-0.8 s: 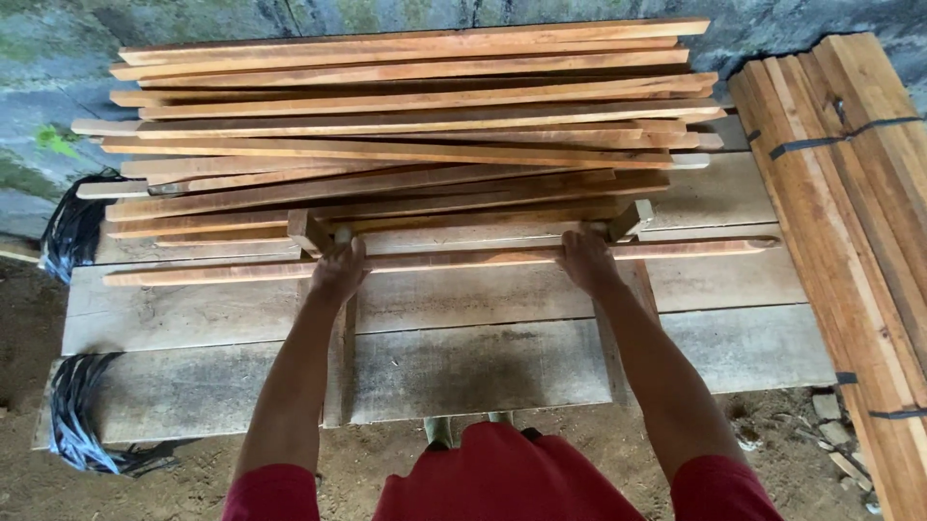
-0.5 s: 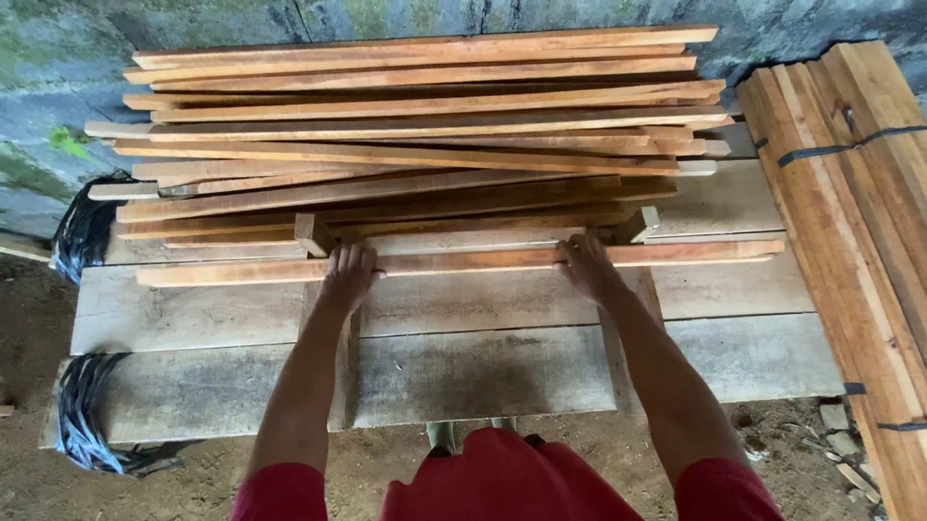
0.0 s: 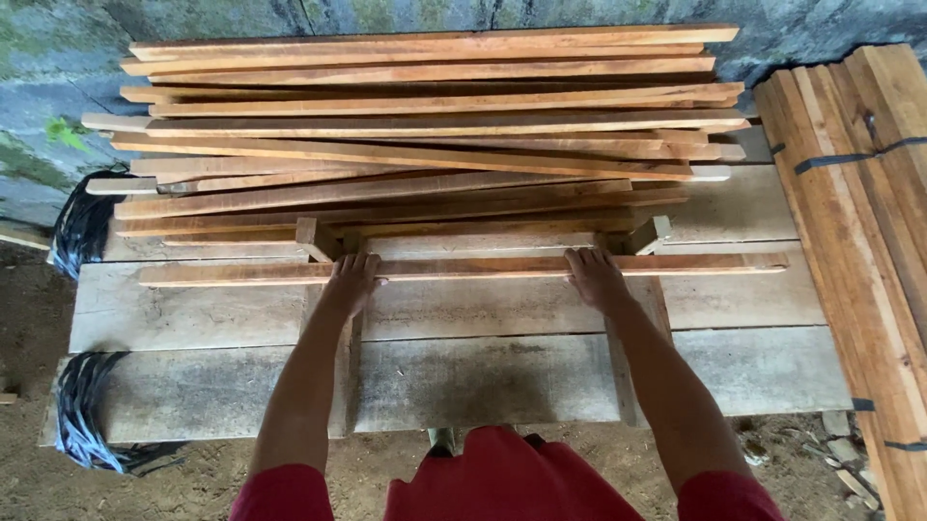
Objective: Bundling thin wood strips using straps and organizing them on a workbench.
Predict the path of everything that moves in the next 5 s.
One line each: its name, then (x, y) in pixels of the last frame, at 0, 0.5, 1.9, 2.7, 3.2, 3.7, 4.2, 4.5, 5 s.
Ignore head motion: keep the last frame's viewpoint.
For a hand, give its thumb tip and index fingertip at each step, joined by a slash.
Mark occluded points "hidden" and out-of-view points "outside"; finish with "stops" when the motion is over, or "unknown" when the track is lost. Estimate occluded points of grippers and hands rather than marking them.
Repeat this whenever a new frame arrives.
thin orange-tan wood strip: (449, 103) (449, 103) (449, 103) (437, 102) (460, 102) (451, 137) (456, 222) (458, 270) (465, 295)
left hand: (379, 284)/(376, 260) (424, 274)/(413, 245) (380, 165)/(372, 143) (368, 121)/(362, 100) (363, 129)/(357, 92) (354, 151)/(350, 133) (373, 237)/(350, 219) (394, 288)/(379, 268) (403, 311)/(392, 289)
right hand: (571, 279)/(567, 251) (556, 270)/(563, 258) (549, 160)/(551, 146) (533, 104)/(538, 84) (553, 114)/(564, 86) (581, 140)/(575, 115) (563, 225)/(576, 188) (549, 280)/(564, 257) (549, 304)/(557, 281)

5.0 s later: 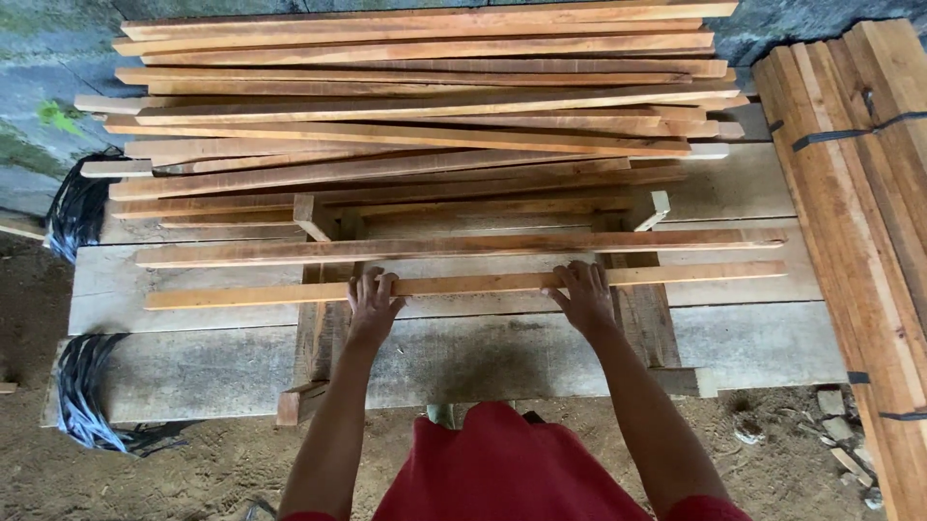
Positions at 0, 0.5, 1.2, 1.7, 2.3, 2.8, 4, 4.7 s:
thin orange-tan wood strip: (466, 284) (468, 270) (468, 265) (467, 258) (465, 267) (463, 260) (466, 259) (467, 252)
left hand: (405, 300)/(395, 278) (403, 279)/(396, 265) (398, 272)/(397, 265) (389, 274)/(397, 265) (393, 268)/(393, 258) (394, 268)/(398, 261) (419, 270)/(412, 238) (428, 241)/(410, 232)
right hand: (549, 292)/(557, 270) (555, 271)/(557, 256) (547, 267)/(549, 254) (558, 264)/(554, 261) (553, 265)/(555, 259) (551, 269)/(552, 258) (540, 272)/(540, 234) (529, 239)/(541, 235)

